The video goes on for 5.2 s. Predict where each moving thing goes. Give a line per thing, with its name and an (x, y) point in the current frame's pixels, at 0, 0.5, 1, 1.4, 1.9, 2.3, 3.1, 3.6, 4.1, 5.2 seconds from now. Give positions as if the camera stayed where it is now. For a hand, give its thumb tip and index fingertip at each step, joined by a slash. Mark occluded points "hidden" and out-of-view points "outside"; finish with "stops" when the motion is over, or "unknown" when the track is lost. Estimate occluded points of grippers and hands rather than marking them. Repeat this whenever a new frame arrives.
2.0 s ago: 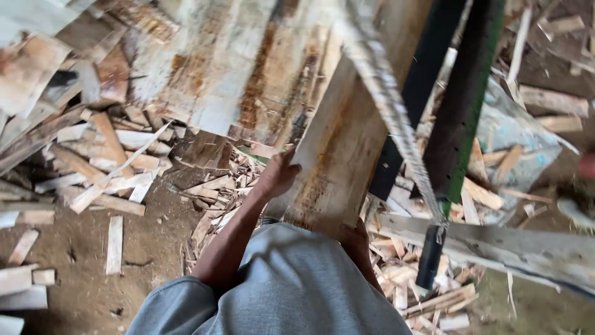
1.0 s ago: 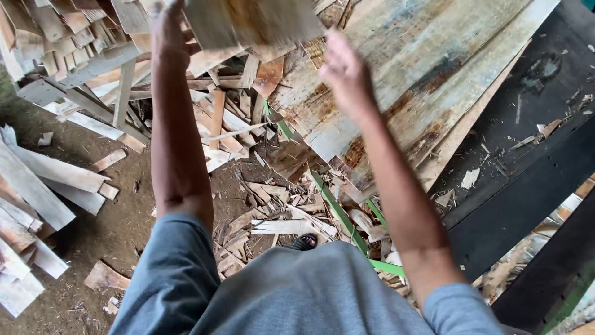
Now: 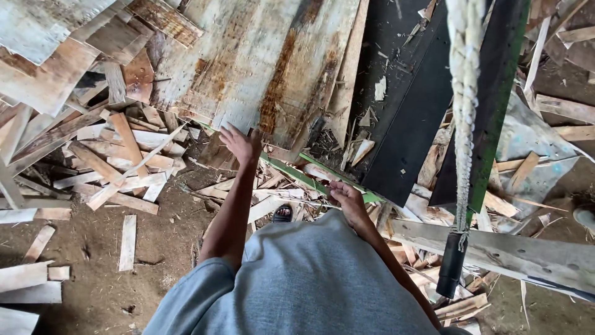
veneer sheet with long brown-edged hole: (270, 65) (256, 63) (229, 49) (216, 32) (224, 17) (252, 15) outside outside (204, 11) (328, 50)
long brown-stained veneer strip with split end: (316, 74) (316, 74) (316, 74) (316, 74) (316, 58) (324, 65) (323, 56) (322, 57) (353, 59) (419, 100)
left hand: (257, 130)/(225, 122) (243, 121)/(214, 125) (224, 113)/(224, 115) (242, 106)/(244, 111) (227, 111)/(228, 115) (237, 109)/(236, 110) (151, 58)/(155, 53) (156, 84)/(159, 80) (143, 94)/(149, 85) (341, 124)/(336, 100)
right hand: (332, 190)/(330, 183) (324, 186)/(321, 179) (312, 173)/(309, 166) (307, 136)/(299, 134) (315, 137)/(334, 129) (323, 129)/(340, 124) (353, 112)/(354, 111) (342, 119)/(341, 120) (403, 102)/(407, 98) (392, 157)/(387, 159)

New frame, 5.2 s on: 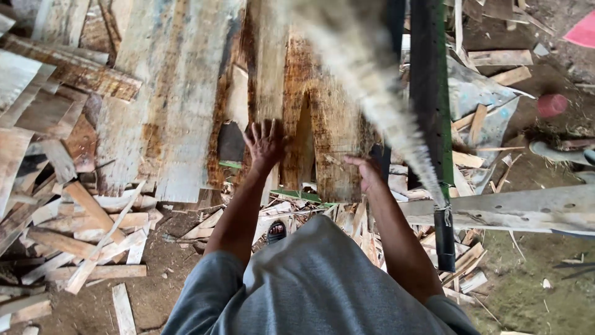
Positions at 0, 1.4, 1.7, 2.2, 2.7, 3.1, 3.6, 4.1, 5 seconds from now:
veneer sheet with long brown-edged hole: (223, 93) (284, 52) (290, 49) (285, 59) (272, 75) (287, 95) stops
long brown-stained veneer strip with split end: (330, 112) (362, 96) (354, 65) (415, 78) (345, 71) (330, 103) (342, 107) (372, 100) (363, 134)
left hand: (288, 139)/(276, 118) (295, 141)/(284, 121) (288, 141)/(281, 124) (291, 144)/(282, 127) (293, 142)/(285, 123) (295, 149)/(280, 130) (330, 135)/(327, 125) (324, 107)/(340, 104) (336, 152)/(331, 144)
right hand: (345, 156)/(343, 158) (379, 181)/(363, 179) (345, 111)/(343, 114) (397, 139)/(410, 148) (349, 167)/(348, 157) (373, 252)/(367, 234) (366, 241)/(367, 222) (351, 196)/(362, 172) (468, 220)/(443, 216)

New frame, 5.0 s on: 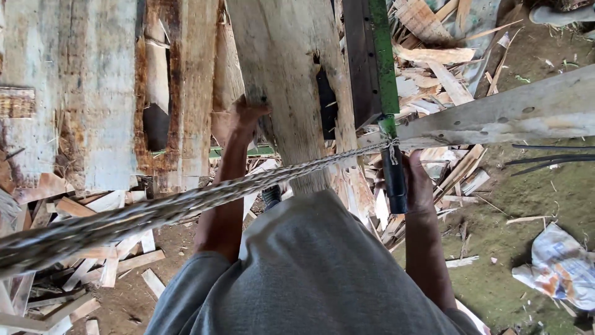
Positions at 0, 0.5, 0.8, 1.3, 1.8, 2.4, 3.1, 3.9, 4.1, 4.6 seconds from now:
long brown-stained veneer strip with split end: (288, 79) (300, 80) (304, 82) (306, 75) (308, 72) (300, 74) (281, 75) (303, 67) (299, 66) (295, 75)
green cutter blade lever with black handle: (374, 65) (373, 58) (372, 58) (369, 63) (369, 52) (360, 62) (371, 57) (371, 57) (371, 57) (371, 63)
left hand: (268, 108)/(261, 100) (283, 121)/(277, 111) (285, 114)/(277, 106) (287, 79)/(279, 70) (288, 75)/(280, 67) (279, 77)/(274, 70) (256, 106)/(255, 96) (292, 95)/(319, 84) (246, 105)/(283, 109) (284, 146)/(272, 121)
right hand: (411, 155)/(386, 155) (378, 177)/(384, 157) (380, 177)/(388, 148) (377, 171)/(384, 149) (380, 161)/(389, 137) (362, 166)/(371, 154) (311, 177)/(316, 161) (287, 191)/(302, 180) (273, 205)/(281, 180) (381, 187)/(400, 173)

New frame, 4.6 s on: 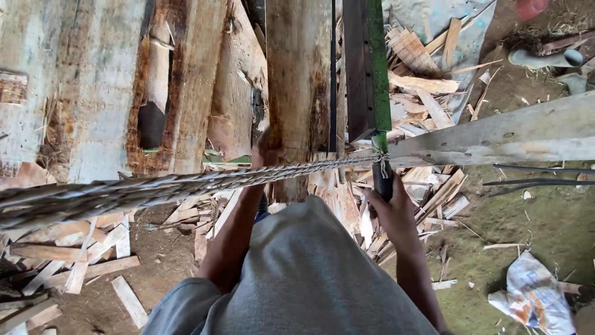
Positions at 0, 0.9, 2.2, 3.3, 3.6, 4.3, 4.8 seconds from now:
long brown-stained veneer strip with split end: (297, 84) (299, 90) (303, 74) (290, 99) (297, 90) (296, 83) (241, 75)
green cutter blade lever with black handle: (368, 74) (361, 64) (355, 55) (360, 101) stops
left hand: (282, 150)/(272, 126) (279, 150)/(275, 130) (289, 106)/(282, 84) (271, 115)/(276, 112) (271, 131)/(276, 130) (277, 120)/(278, 116) (245, 108)/(243, 119)
right hand: (372, 188)/(391, 176) (369, 184)/(376, 164) (366, 184)/(377, 170) (307, 168)/(307, 164) (304, 180)/(312, 169) (303, 198)/(307, 178) (335, 180)/(333, 168)

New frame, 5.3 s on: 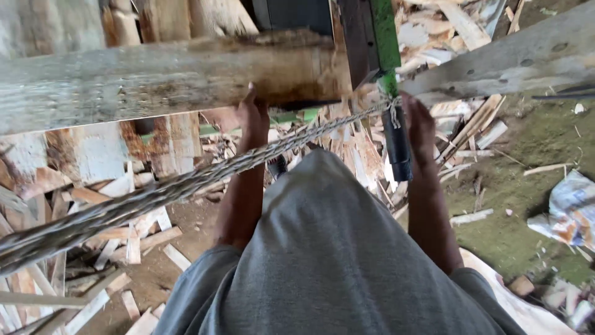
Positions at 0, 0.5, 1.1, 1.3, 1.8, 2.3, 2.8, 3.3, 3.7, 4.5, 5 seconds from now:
long brown-stained veneer strip with split end: (172, 79) (186, 85) (192, 101) (201, 103) (198, 127) (205, 117) (189, 119) (194, 115) (184, 111) (230, 50) (205, 58)
green cutter blade lever with black handle: (370, 47) (358, 43) (365, 45) (366, 48) (356, 47) (370, 47) (351, 49) outside stops
left hand: (252, 85)/(251, 81) (239, 89)/(242, 83) (282, 116)/(284, 115) (272, 120)/(282, 117) (276, 134)/(283, 133) (271, 144)/(278, 140) (258, 142)/(271, 135) (254, 160)/(252, 151) (240, 156)/(239, 146) (252, 114)/(261, 117) (253, 135)/(244, 125)
right hand: (408, 102)/(392, 95) (372, 129)/(390, 90) (374, 124)/(393, 85) (375, 124)/(390, 102) (368, 138)/(382, 111) (380, 127)/(393, 101) (356, 131)/(373, 111) (362, 130)/(363, 118) (373, 119)/(374, 116) (330, 183)/(326, 172) (317, 184)/(318, 179)

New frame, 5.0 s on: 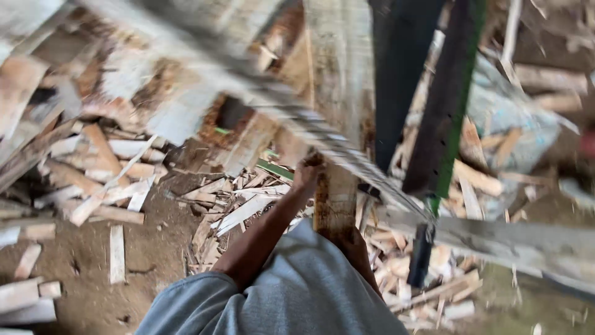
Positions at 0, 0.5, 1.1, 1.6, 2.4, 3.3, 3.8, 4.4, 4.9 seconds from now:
veneer sheet with long brown-edged hole: (218, 98) (218, 98) (218, 98) (256, 64) (259, 61) (300, 75) (300, 76) (325, 64) (308, 59)
long brown-stained veneer strip with split end: (339, 98) (203, 77) (91, 40) outside stops
grey weathered veneer strip: (180, 24) (180, 24) (180, 24) (180, 24) (180, 24) (180, 24) (180, 24) (195, 25) (199, 25)
left hand: (322, 166)/(321, 155) (215, 140)/(211, 149) (168, 161)/(160, 154) (226, 159)/(232, 159) (178, 138)/(184, 141) (248, 159)/(258, 160) (230, 149)/(239, 149) (154, 99)/(124, 93) (165, 87)/(131, 86)
right hand: (339, 235)/(342, 232) (285, 192)/(283, 181) (169, 165)/(165, 157) (266, 166)/(268, 163) (262, 144)/(268, 139) (346, 143)/(351, 132) (325, 148)/(336, 133) (359, 131)/(379, 122) (321, 145)/(330, 132)

